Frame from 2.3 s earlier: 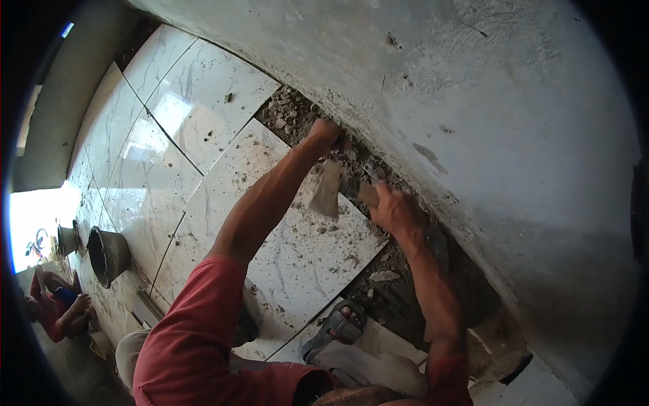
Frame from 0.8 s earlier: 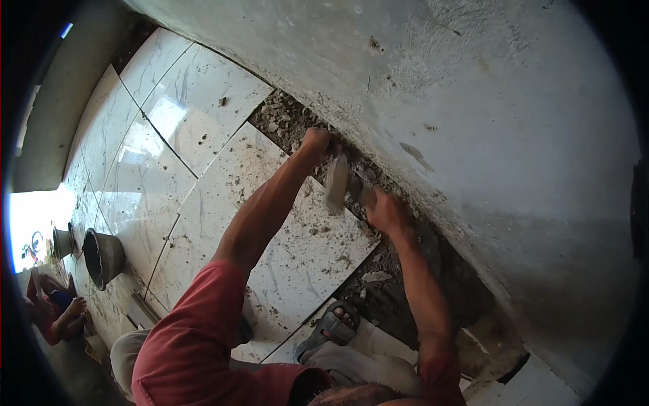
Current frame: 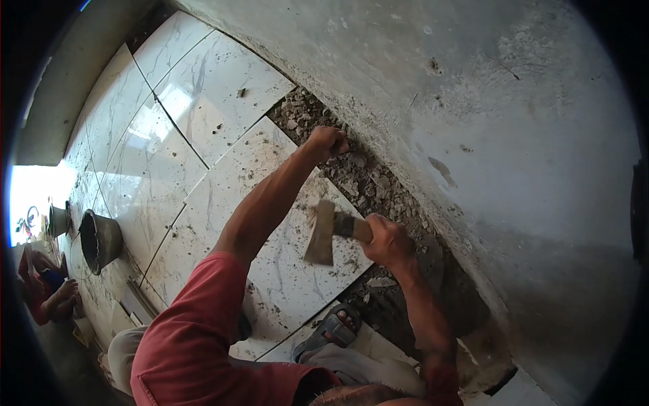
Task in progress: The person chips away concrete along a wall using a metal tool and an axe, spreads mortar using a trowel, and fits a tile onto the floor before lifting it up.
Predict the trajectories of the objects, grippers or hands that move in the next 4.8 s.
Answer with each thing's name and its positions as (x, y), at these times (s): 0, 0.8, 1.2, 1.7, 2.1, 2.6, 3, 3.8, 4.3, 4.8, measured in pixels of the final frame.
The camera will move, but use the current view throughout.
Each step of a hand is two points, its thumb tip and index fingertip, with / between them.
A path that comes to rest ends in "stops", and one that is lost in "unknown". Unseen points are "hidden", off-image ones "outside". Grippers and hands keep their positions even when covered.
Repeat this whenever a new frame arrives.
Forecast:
wooden-handled axe: (345, 226) (333, 234) (327, 270) (356, 189) (342, 210) (346, 239) (367, 184) (335, 226) (364, 184) (339, 226)
right hand: (363, 235)/(368, 225) (359, 224)/(357, 221) (353, 231)/(353, 230) (380, 202)/(380, 200) (368, 219)/(368, 216) (360, 228)/(360, 223) (381, 198)/(383, 197) (358, 221)/(363, 217) (374, 202)/(375, 195) (363, 221)/(366, 218)

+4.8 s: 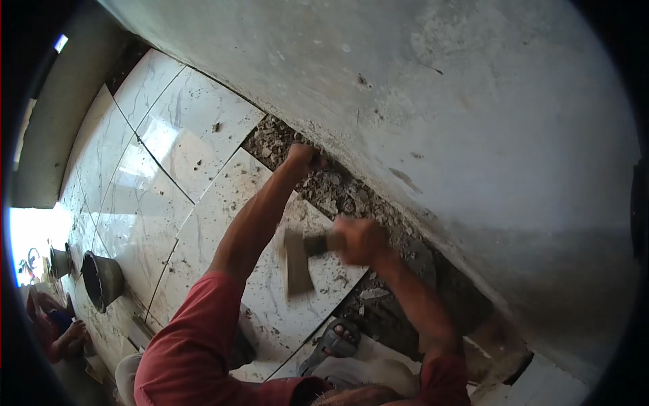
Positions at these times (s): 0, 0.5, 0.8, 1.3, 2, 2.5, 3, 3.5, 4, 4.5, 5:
wooden-handled axe: (316, 246) (342, 195) (336, 258) (361, 267) (266, 268) (296, 204) (281, 213) (284, 264) (306, 194) (278, 276) (310, 202)
thin metal chisel: (312, 157) (314, 155) (312, 158) (296, 153) (294, 156) (293, 155) (295, 153) (296, 154) stops
left hand: (315, 150)/(317, 149) (318, 151)/(320, 152) (312, 154)/(315, 158) (297, 152)/(300, 159) (297, 145)/(301, 148) (298, 146)/(300, 147) (301, 151)/(302, 155) (300, 142)/(303, 148) stops
right hand: (339, 238)/(341, 235) (357, 218)/(357, 209) (341, 275)/(343, 262) (361, 288)/(366, 281) (286, 236)/(286, 232) (316, 210)/(318, 207) (301, 219)/(309, 221) (294, 232)/(304, 232) (327, 204)/(329, 200) (292, 236)/(294, 230) (335, 210)/(337, 207)

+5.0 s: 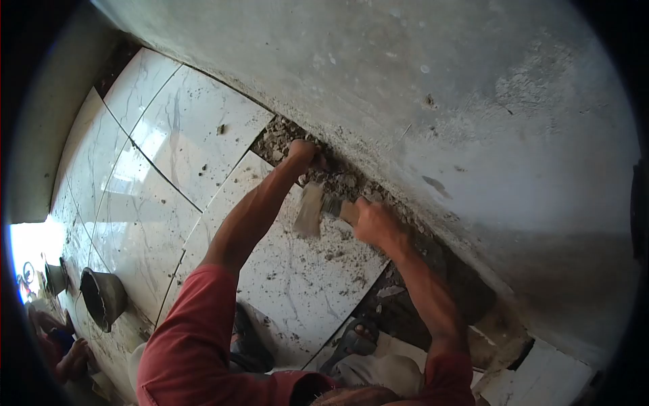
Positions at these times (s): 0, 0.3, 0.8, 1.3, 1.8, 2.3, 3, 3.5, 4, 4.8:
wooden-handled axe: (333, 207) (332, 203) (334, 203) (375, 253) (385, 275) (349, 251) (322, 210) (301, 273) (329, 199) (323, 259)
thin metal chisel: (311, 160) (313, 160) (309, 161) (324, 157) (295, 161) (307, 159) stops
left hand: (318, 144)/(320, 149) (320, 145)/(320, 148) (318, 144)/(315, 147) (323, 163)/(320, 160) (301, 155)/(305, 161) (311, 148)/(313, 154) (314, 146)/(315, 149) (313, 145)/(315, 149) (315, 142)/(317, 145) (309, 148)/(306, 149)
right hand: (358, 214)/(360, 211) (362, 209)/(365, 207) (351, 222)/(351, 210) (372, 274)/(375, 264) (383, 297)/(389, 288) (357, 267)/(362, 254) (354, 209)/(356, 211) (325, 248)/(325, 242) (346, 216)/(348, 211) (339, 269)/(343, 254)

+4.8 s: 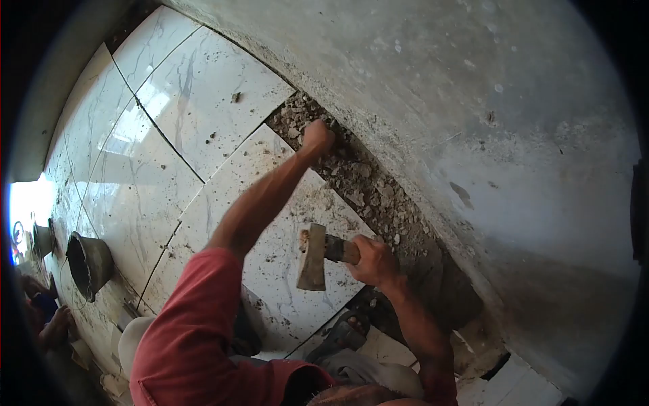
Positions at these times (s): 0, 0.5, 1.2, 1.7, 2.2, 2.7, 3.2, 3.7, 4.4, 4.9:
wooden-handled axe: (333, 250) (376, 265) (352, 249) (343, 213) (301, 243) (292, 256) (325, 201) (318, 251) (340, 245) (372, 268)
thin metal chisel: (326, 140) (320, 162) (330, 155) (334, 153) (331, 151) (330, 147) (332, 146) (330, 143) (328, 147) (347, 188)
left hand: (328, 130)/(324, 131) (328, 152)/(330, 151) (335, 141)/(339, 138) (338, 136)/(340, 138) (334, 137)/(336, 140) (334, 132)/(335, 135) (335, 133)/(338, 133) (336, 132)/(339, 130) (332, 142)/(334, 144) (359, 175)/(362, 178)
right hand: (347, 261)/(354, 247) (374, 283)/(382, 275) (364, 260)/(371, 247) (372, 222)/(375, 221) (335, 233)/(338, 232) (323, 237)/(323, 232) (356, 208)/(360, 202) (345, 222)/(345, 218) (354, 266)/(364, 249) (374, 289)/(383, 279)

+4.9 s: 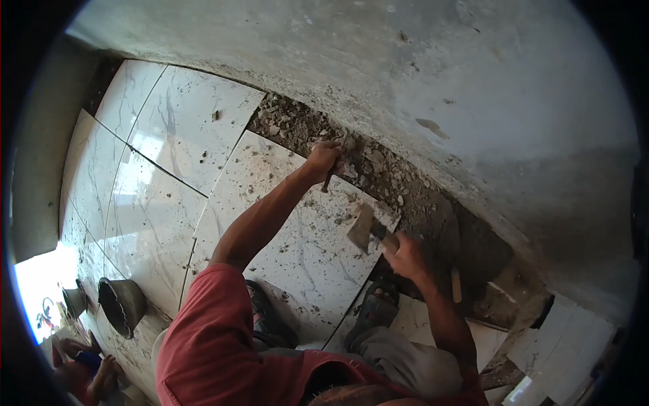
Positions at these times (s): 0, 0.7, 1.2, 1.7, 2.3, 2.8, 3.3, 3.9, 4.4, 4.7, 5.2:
wooden-handled axe: (377, 230) (427, 208) (422, 221) (422, 221) (441, 327) (426, 336) hidden hidden hidden hidden hidden
thin metal chisel: (334, 162) (249, 258) (205, 294) (267, 264) (259, 255) (253, 245) stops
pointed mortar trowel: (450, 249) (450, 249) (453, 252) (411, 224) (458, 307) (356, 240) (219, 145) (301, 160) (327, 168) (314, 148) (405, 219)
left hand: (340, 147)/(345, 149) (257, 245)/(256, 250) (207, 290)/(208, 294) (271, 260)/(271, 264) (262, 245)/(265, 249) (256, 235)/(259, 241) (253, 237)/(258, 241) (252, 235)/(256, 240) (255, 238)/(260, 243) stops
right hand: (386, 251)/(393, 240) (423, 233)/(436, 219) (456, 282)/(465, 276) (417, 257)/(429, 245) (414, 340)/(431, 334) (420, 323)/(436, 306) (213, 166)/(223, 164) (288, 187)/(298, 179) (313, 195)/(325, 191) (311, 175)/(326, 163) (389, 238)/(398, 239)

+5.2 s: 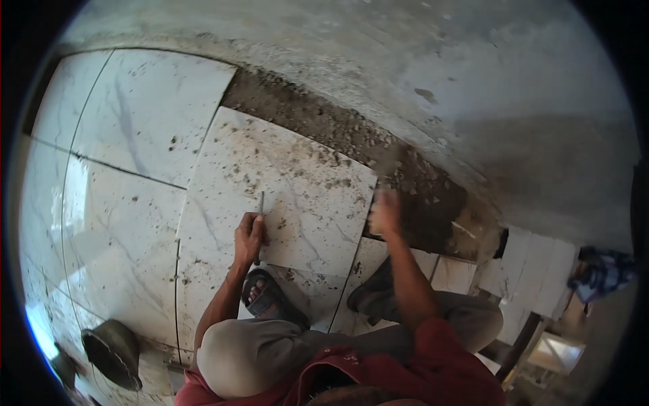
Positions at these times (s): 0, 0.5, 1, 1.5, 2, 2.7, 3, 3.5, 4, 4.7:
thin metal chisel: (259, 225) (260, 226) (260, 226) (261, 225) (263, 226) (264, 226) (264, 227) (286, 197) (308, 181) (308, 177)
pointed mortar trowel: (385, 175) (388, 161) (291, 127) (348, 174) (356, 155) (378, 148) (452, 189) (389, 211) (426, 179) (431, 197)
left hand: (262, 217)/(264, 222) (261, 215)/(264, 221) (263, 215)/(265, 222) (263, 215)/(264, 222) (264, 215)/(265, 221) (266, 215)/(266, 222) (266, 215)/(266, 221) (295, 195)/(286, 200) (311, 195)/(306, 179) (309, 193)/(305, 175)
right hand: (381, 192)/(384, 193) (399, 182)/(402, 177) (311, 151)/(318, 140) (362, 207)/(365, 194) (374, 184)/(377, 173) (391, 171)/(392, 164) (452, 210)/(456, 205) (400, 238)/(400, 228) (428, 203)/(430, 197) (430, 222)/(429, 215)

